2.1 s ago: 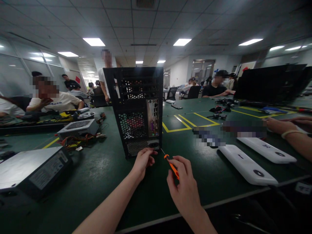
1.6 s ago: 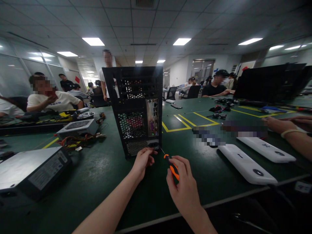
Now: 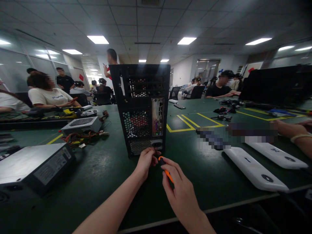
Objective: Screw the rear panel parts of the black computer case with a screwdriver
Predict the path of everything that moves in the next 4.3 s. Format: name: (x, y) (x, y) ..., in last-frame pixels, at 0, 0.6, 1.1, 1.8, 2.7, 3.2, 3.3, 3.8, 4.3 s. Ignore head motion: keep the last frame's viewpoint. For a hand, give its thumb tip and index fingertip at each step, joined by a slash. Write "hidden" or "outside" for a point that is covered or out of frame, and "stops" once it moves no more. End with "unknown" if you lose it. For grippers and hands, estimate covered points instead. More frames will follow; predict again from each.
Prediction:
orange and black screwdriver: (165, 168) (161, 168) (157, 169) (162, 170) stops
right hand: (167, 175)/(160, 167) (162, 177)/(159, 167) (157, 185)/(151, 174) (161, 177)/(159, 168) (163, 180)/(158, 170) (159, 174)/(161, 169) (161, 174)/(161, 170) (163, 179)/(156, 178) (160, 173)/(158, 171)

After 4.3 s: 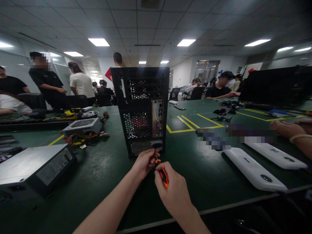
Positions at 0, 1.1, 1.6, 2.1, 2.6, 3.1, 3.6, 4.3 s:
right hand: (160, 173)/(158, 171) (161, 175)/(158, 167) (162, 172)/(160, 164) (164, 171)/(161, 163) (162, 178)/(152, 173) (161, 173)/(162, 168) (159, 173)/(160, 164) (161, 173)/(161, 166)

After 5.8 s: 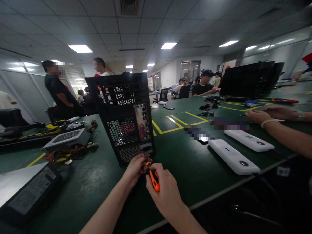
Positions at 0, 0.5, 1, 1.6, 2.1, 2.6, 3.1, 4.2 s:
right hand: (150, 177)/(149, 170) (150, 177)/(149, 171) (150, 179)/(147, 173) (151, 179)/(147, 176) (149, 178)/(147, 174) (149, 178)/(146, 177) (148, 178)/(146, 179) (146, 181)/(143, 178)

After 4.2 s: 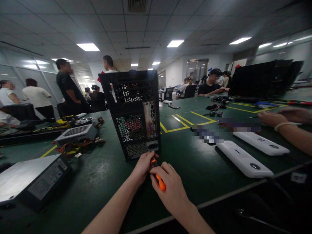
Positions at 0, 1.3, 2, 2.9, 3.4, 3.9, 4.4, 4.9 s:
left hand: (155, 151)/(158, 157) (154, 150)/(155, 157) (152, 154)/(154, 152) stops
right hand: (154, 177)/(151, 174) (152, 178)/(153, 168) (161, 179)/(154, 177) (161, 178)/(153, 173) (159, 175)/(154, 172) (161, 177)/(154, 170) (159, 175)/(155, 168) (158, 173)/(154, 166)

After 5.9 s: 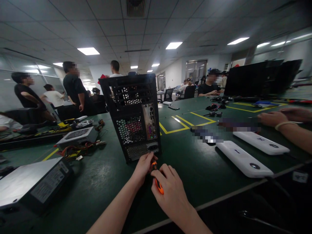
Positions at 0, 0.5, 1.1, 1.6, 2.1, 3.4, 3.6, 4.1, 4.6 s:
left hand: (154, 152)/(156, 159) (153, 153)/(157, 156) (152, 157)/(156, 152) stops
right hand: (156, 178)/(152, 175) (157, 178)/(153, 174) (153, 177)/(154, 168) (154, 177)/(153, 169) (158, 178)/(152, 171) (161, 178)/(154, 174) (159, 177)/(155, 172) (160, 178)/(153, 175) (158, 179)/(152, 175)

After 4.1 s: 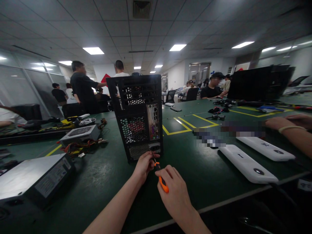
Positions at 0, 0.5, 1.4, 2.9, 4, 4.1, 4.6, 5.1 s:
right hand: (163, 179)/(156, 176) (160, 179)/(155, 175) (161, 177)/(157, 175) (162, 178)/(158, 171) (163, 176)/(161, 171) (162, 178)/(159, 172) (164, 174)/(161, 167) (160, 167)/(159, 168)

